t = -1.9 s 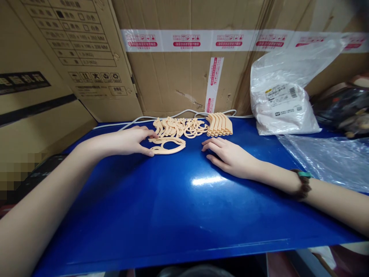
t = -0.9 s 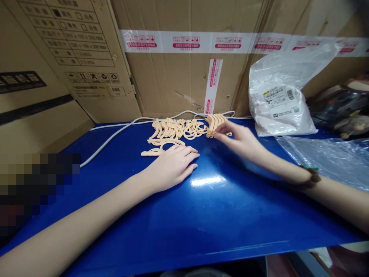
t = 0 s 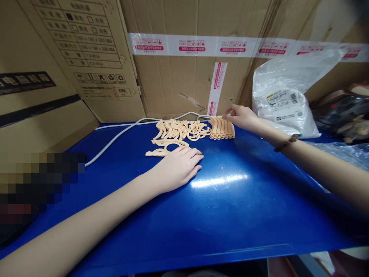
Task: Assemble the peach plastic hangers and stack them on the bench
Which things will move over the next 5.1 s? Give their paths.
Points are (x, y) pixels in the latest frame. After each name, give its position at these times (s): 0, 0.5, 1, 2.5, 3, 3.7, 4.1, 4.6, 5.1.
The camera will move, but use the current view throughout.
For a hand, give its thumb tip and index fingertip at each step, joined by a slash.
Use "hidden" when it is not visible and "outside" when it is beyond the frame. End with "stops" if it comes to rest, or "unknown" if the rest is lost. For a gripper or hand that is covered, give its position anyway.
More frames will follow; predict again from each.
peach plastic hanger hook: hidden (193, 133) (191, 132) (214, 149) (208, 145) stops
curved peach hanger arm: (231, 128) (231, 128) (231, 128) (231, 128) (231, 128) (232, 127) (234, 120) (211, 159) (190, 150)
left hand: (202, 167)/(203, 159) (201, 167)/(202, 159) (202, 167)/(202, 159) (210, 176)/(217, 168) (213, 181)/(214, 163) (213, 183)/(213, 163) (214, 183)/(213, 163) (206, 147)/(211, 140) (198, 147)/(190, 144)
right hand: (222, 117)/(224, 115) (190, 137)/(194, 136) (193, 131)/(195, 133) (219, 149)/(212, 147) (227, 125)/(229, 124) (227, 124)/(231, 125) (232, 120)/(235, 119) (210, 150)/(214, 140) (207, 150)/(214, 147)

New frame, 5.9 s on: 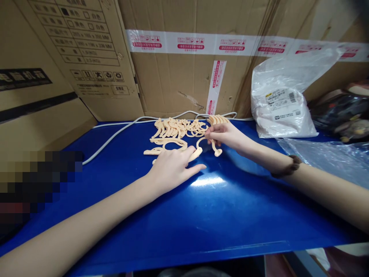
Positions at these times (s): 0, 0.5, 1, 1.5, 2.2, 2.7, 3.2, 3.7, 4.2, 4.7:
peach plastic hanger hook: (209, 139) (201, 132) (208, 131) (207, 133) (205, 135) (208, 135) stops
left hand: (204, 165)/(192, 161) (202, 157)/(191, 160) (196, 156)/(190, 158) (197, 153)/(191, 156) (200, 157)/(193, 159) stops
right hand: (204, 137)/(206, 137) (201, 140)/(200, 135) (205, 139)/(202, 133) (205, 142)/(200, 130) (206, 146)/(200, 133) (204, 146)/(202, 131) (204, 147)/(200, 132) (205, 145)/(202, 133) (206, 147)/(203, 135) (207, 148)/(204, 133)

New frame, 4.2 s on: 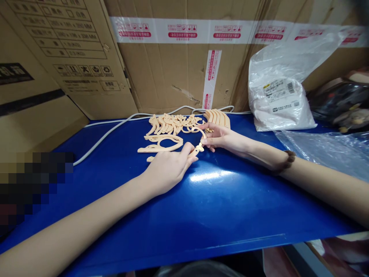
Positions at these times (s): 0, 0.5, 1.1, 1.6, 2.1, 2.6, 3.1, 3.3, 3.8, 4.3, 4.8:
peach plastic hanger hook: (203, 132) (204, 131) (205, 130) (204, 132) (201, 128) (200, 132) (199, 133) (198, 134) stops
curved peach hanger arm: (176, 158) (176, 158) (175, 158) (175, 159) (178, 163) (180, 168) (178, 168) (177, 169) stops
curved peach hanger arm: (227, 119) (227, 119) (227, 119) (227, 119) (227, 119) (227, 120) (234, 108) (240, 97) (215, 133) (214, 156) (218, 151)
left hand: (195, 157)/(189, 156) (196, 156)/(190, 157) (196, 158)/(189, 157) (195, 158)/(187, 158) (200, 158)/(197, 155) (200, 155)/(197, 157) (200, 155)/(198, 155) (197, 155)/(197, 155) (194, 151)/(195, 151) stops
right hand: (201, 143)/(197, 131) (201, 144)/(198, 129) (201, 144)/(197, 128) (200, 146)/(197, 130) (226, 108)/(227, 111) (226, 120)/(230, 116) (235, 109)/(236, 109) (238, 104)/(236, 101) (211, 137)/(213, 152) (204, 161)/(211, 163) (205, 158)/(208, 155)

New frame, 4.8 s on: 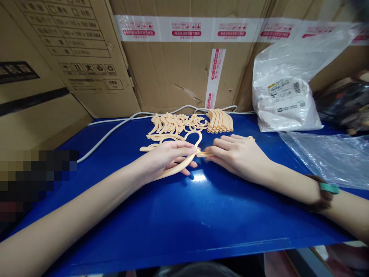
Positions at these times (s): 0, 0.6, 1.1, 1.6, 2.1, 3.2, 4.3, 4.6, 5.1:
peach plastic hanger hook: (199, 135) (198, 133) (200, 132) (202, 133) (203, 134) (201, 133) (208, 140) (206, 137) (205, 139)
curved peach hanger arm: (177, 168) (177, 169) (178, 169) (178, 167) (178, 168) (177, 168) (174, 162) (175, 162) (187, 167)
curved peach hanger arm: (222, 151) (223, 152) (222, 152) (224, 150) (224, 152) (221, 157) (220, 148) (216, 135) (210, 138)
left hand: (198, 151)/(199, 150) (198, 152)/(197, 152) (199, 153)/(198, 153) (199, 152)/(201, 153) (200, 153)/(201, 153) (200, 152)/(199, 154) (206, 163)/(196, 165) (204, 161)/(195, 163) (202, 170)/(197, 164)
right hand: (207, 158)/(210, 155) (208, 158)/(207, 155) (209, 161)/(205, 157) (212, 159)/(205, 152) (211, 162)/(203, 154) (207, 163)/(212, 165) (209, 162)/(214, 146) (214, 150)/(211, 144) (211, 153)/(208, 150)

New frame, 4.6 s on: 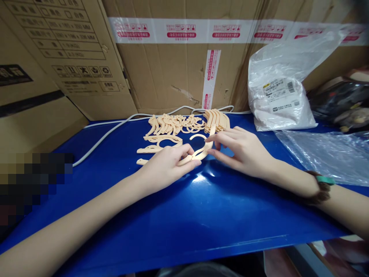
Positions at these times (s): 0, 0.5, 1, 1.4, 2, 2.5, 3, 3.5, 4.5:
peach plastic hanger hook: (202, 138) (201, 140) (207, 149) (210, 153) (212, 149) (212, 149) (212, 149) (212, 149) (209, 153)
curved peach hanger arm: (172, 163) (184, 168) (210, 165) (213, 162) (215, 161) (215, 161) (215, 161) (215, 161) (212, 160)
curved peach hanger arm: (212, 136) (206, 139) (208, 141) (207, 147) (211, 146) (211, 146) (211, 146) (211, 146) (204, 148)
curved peach hanger arm: (227, 119) (227, 119) (227, 119) (227, 119) (227, 119) (229, 122) (234, 121) (244, 129) (175, 200)
left hand: (201, 161)/(192, 164) (199, 170)/(195, 165) (196, 166)/(191, 167) (195, 164)/(194, 164) (195, 165)/(196, 162) (198, 166)/(197, 159) (199, 165)/(197, 159) (197, 159)/(195, 157) (206, 179)/(185, 170)
right hand: (211, 151)/(208, 145) (208, 154)/(205, 151) (220, 146)/(213, 150) (217, 144)/(213, 147) (236, 122)/(229, 124) (236, 124)/(231, 120) (233, 126)/(235, 128) (241, 124)/(244, 117) (208, 158)/(204, 154)

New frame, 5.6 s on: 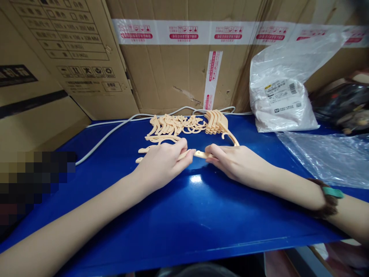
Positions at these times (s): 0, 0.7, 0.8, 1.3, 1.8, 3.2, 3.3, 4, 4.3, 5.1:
peach plastic hanger hook: (227, 135) (234, 146) (228, 147) (220, 139) (219, 137) (209, 150) stops
curved peach hanger arm: (216, 158) (224, 174) (226, 172) (217, 163) (219, 159) (213, 165) stops
curved peach hanger arm: (225, 129) (250, 144) (240, 141) (224, 134) (223, 131) hidden hidden (209, 145) stops
curved peach hanger arm: (167, 154) (181, 158) (181, 160) (172, 156) (172, 157) (213, 147) (214, 148) (228, 120) (228, 121) hidden
left hand: (192, 152)/(181, 158) (201, 162)/(184, 166) (204, 167)/(187, 170) (193, 157)/(186, 163) (192, 158)/(184, 165) (213, 127)/(208, 133) (212, 130)/(206, 133) (201, 165)/(200, 152) (200, 165)/(199, 154) (199, 165)/(199, 155)
right hand: (208, 161)/(210, 160) (207, 177)/(214, 177) (207, 175)/(216, 177) (208, 167)/(207, 162) (209, 163)/(208, 157) (211, 148)/(211, 149) (210, 151)/(211, 148) (228, 119)/(230, 120) (230, 119)/(228, 122) (184, 122)/(183, 122)

